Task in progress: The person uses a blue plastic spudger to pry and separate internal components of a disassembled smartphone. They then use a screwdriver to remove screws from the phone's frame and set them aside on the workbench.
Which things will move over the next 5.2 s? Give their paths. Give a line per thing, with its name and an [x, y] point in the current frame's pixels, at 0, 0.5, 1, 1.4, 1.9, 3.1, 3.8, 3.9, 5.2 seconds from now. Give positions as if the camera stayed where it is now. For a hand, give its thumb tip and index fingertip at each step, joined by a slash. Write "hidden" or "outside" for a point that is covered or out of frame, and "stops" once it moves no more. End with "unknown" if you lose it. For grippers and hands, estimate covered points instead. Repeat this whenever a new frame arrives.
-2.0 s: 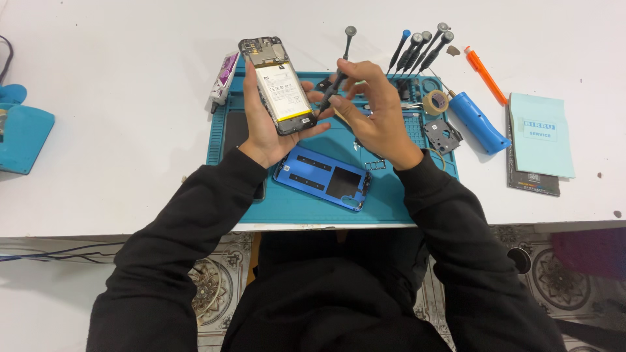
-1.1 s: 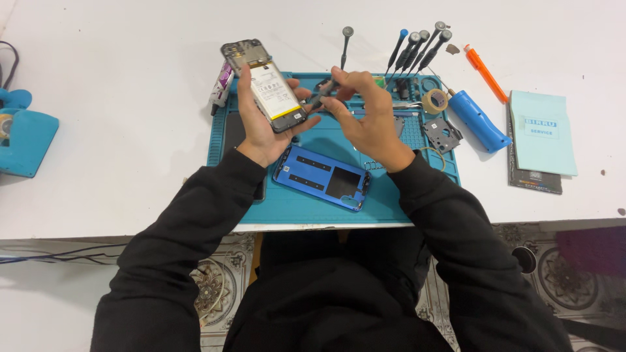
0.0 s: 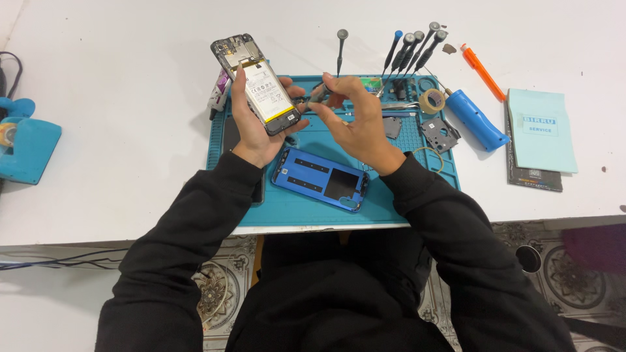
opened smartphone with exposed white battery: [256, 85] [254, 86] [262, 86] [267, 87] [243, 86] [246, 87] [261, 77] [266, 78] [270, 81]
dark gray precision screwdriver: [316, 96] [317, 96] [320, 92] [325, 95] [334, 86] [324, 101] [354, 74] [352, 75] [346, 81]
left hand: [234, 74]/[288, 82] [234, 73]/[287, 80] [240, 73]/[294, 81] [248, 78]/[302, 86] [225, 66]/[270, 72] [227, 66]/[271, 74] [272, 77]/[298, 62] [279, 82]/[303, 65] [278, 82]/[309, 68]
right hand: [313, 108]/[322, 75] [319, 107]/[327, 75] [323, 99]/[334, 72] [320, 105]/[332, 72] [327, 95]/[344, 68] [319, 112]/[325, 86] [356, 73]/[384, 51] [351, 78]/[379, 54] [345, 82]/[369, 59]

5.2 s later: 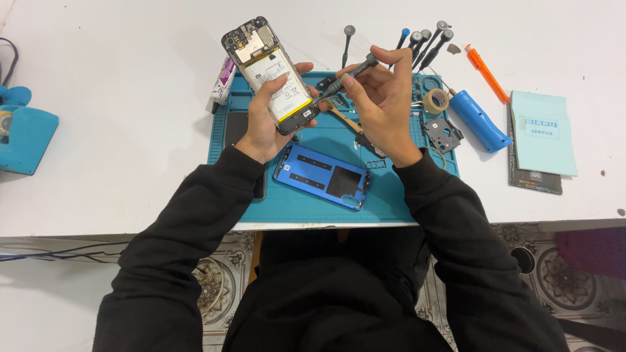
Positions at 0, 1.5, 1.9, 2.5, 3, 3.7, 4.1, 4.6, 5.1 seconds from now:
opened smartphone with exposed white battery: [271, 76] [261, 72] [261, 71] [263, 71] [262, 71] [272, 80] [279, 84] stops
dark gray precision screwdriver: [347, 78] [334, 105] [332, 107] [333, 108] [331, 109] [335, 88] [329, 91] stops
left hand: [279, 77]/[311, 64] [278, 75]/[296, 74] [278, 74]/[296, 72] [280, 74]/[297, 73] [279, 73]/[296, 73] [276, 72]/[307, 77] [282, 75]/[316, 85] [283, 78]/[313, 88] [275, 75]/[309, 87]
right hand: [347, 80]/[371, 57] [316, 112]/[329, 102] [317, 120]/[321, 97] [314, 117]/[325, 102] [320, 117]/[326, 105] [326, 98]/[347, 59] [324, 99]/[340, 68] [325, 106]/[337, 73] [325, 100]/[338, 73]

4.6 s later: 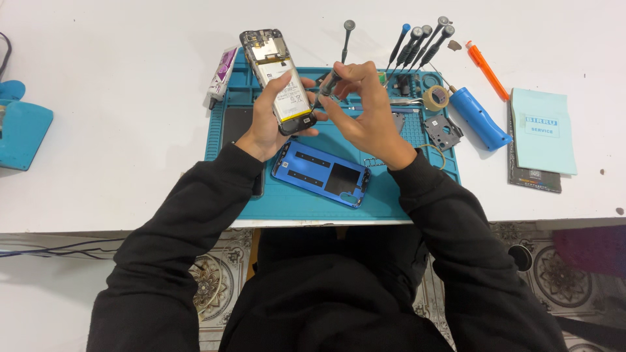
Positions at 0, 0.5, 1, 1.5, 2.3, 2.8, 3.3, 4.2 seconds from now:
opened smartphone with exposed white battery: [278, 82] [275, 84] [273, 84] [271, 84] [244, 75] [244, 76] [248, 75] [263, 75]
dark gray precision screwdriver: [327, 88] [327, 85] [326, 88] [326, 88] [323, 91] [322, 94] [322, 94] [345, 76]
left hand: [282, 74]/[312, 84] [274, 71]/[308, 84] [271, 69]/[305, 83] [270, 71]/[304, 85] [248, 57]/[274, 65] [244, 56]/[273, 66] [248, 57]/[276, 66] [275, 67]/[297, 72]
right hand: [324, 103]/[337, 69] [324, 97]/[337, 69] [322, 97]/[340, 73] [320, 99]/[339, 77] [322, 96]/[337, 77] [318, 99]/[330, 82] [316, 98]/[328, 78] [340, 70]/[364, 45]

